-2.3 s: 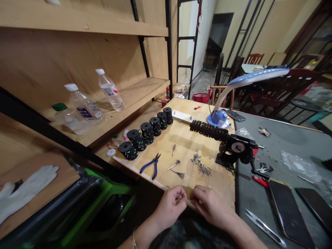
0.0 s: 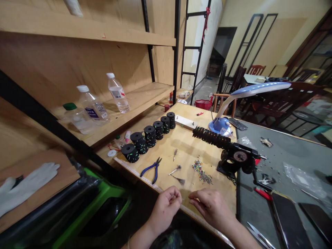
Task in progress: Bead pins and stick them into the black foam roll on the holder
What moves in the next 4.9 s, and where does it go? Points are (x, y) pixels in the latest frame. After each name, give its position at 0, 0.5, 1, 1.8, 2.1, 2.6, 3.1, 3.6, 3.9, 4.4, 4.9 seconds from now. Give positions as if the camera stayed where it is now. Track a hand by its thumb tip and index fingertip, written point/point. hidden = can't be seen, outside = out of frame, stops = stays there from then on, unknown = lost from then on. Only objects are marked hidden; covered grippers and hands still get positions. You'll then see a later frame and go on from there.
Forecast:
left hand: (183, 197)/(179, 202) (184, 201)/(187, 191) (189, 196)/(187, 203) (185, 195)/(181, 203) (184, 194)/(180, 202) (184, 193)/(179, 202) (184, 193)/(180, 202) (183, 194)/(179, 203) (184, 195)/(180, 204) stops
right hand: (192, 200)/(189, 200) (198, 198)/(189, 191) (203, 198)/(193, 195) (200, 183)/(197, 188) (191, 197)/(185, 191) (191, 188)/(192, 192) (195, 185)/(194, 188) (187, 194)/(185, 198) (190, 195)/(188, 199) (193, 188)/(189, 192) (187, 195)/(185, 199)

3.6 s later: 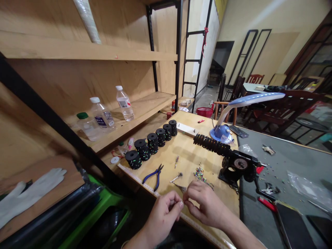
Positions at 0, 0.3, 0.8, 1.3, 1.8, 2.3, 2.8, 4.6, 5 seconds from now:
black winder crank handle: (263, 194) (263, 194) (263, 194) (263, 194) (263, 194) (263, 194) (263, 194) (257, 189) (265, 179)
right hand: (188, 201)/(185, 205) (191, 202)/(188, 207) (193, 195)/(190, 199) (188, 202)/(186, 206) (191, 195)/(190, 199) (187, 200)/(186, 205) (191, 197)/(189, 202) (265, 196)/(257, 191) (272, 184)/(267, 179)

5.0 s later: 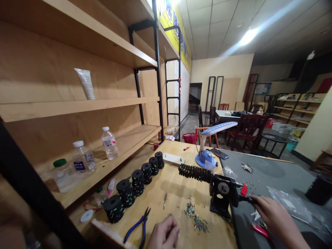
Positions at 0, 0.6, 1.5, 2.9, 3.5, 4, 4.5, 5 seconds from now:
black winder crank handle: (248, 199) (240, 187) (241, 192) hidden hidden hidden (249, 201) (249, 197)
left hand: (182, 222)/(176, 232) (183, 185)/(180, 191) (186, 181)/(183, 184) (182, 189)/(180, 199) (173, 177)/(172, 179) (172, 178)/(170, 178) (174, 177)/(172, 178) (177, 178)/(175, 178)
right hand: (253, 203)/(249, 199) (243, 187)/(238, 186) (243, 197)/(237, 196) unknown

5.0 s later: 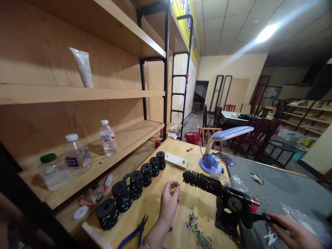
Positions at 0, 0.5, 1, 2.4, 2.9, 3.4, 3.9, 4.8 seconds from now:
black winder crank handle: (264, 217) (263, 216) (262, 209) stops
left hand: (181, 186)/(178, 185) (187, 183)/(186, 189) (187, 180)/(187, 186) stops
right hand: (268, 224)/(263, 215) (267, 221)/(263, 213) (266, 213)/(259, 207) (196, 204)/(195, 206) (193, 206)/(191, 209) (192, 183)/(190, 183) (190, 182)/(189, 183) (189, 179)/(190, 180)

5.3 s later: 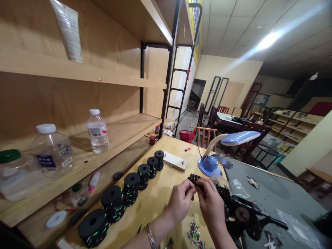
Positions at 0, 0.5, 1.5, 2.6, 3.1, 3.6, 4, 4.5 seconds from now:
right hand: (199, 186)/(196, 184) (198, 186)/(198, 180) (203, 185)/(201, 175) unknown

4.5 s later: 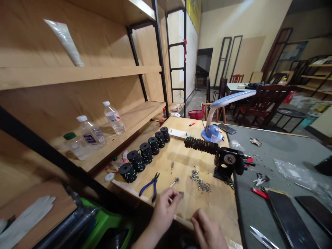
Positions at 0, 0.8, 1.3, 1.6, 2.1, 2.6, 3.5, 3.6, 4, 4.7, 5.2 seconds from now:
small wire pin bundle with orange beads: (172, 167) (176, 180) (186, 219) (189, 223) (189, 223) (190, 226) (188, 225) (188, 225) (189, 225) (191, 226) (193, 228)
left hand: (180, 191)/(179, 198) (177, 178)/(176, 179) (192, 219)/(186, 223) (195, 226)/(189, 230) (196, 228)/(190, 227) (195, 226)/(193, 229) (192, 223)/(189, 227) (192, 224)/(190, 227) (192, 227)/(192, 230) (194, 230)/(195, 232) (193, 233)/(196, 237)
right hand: (192, 218)/(193, 228) (203, 212)/(199, 220) (195, 219)/(194, 228) (192, 221)/(192, 231) (195, 221)/(193, 230) (197, 224)/(197, 235) (192, 225)/(194, 239) (192, 224)/(194, 239) (194, 222)/(194, 233) (195, 219)/(194, 230) (198, 216)/(197, 227)

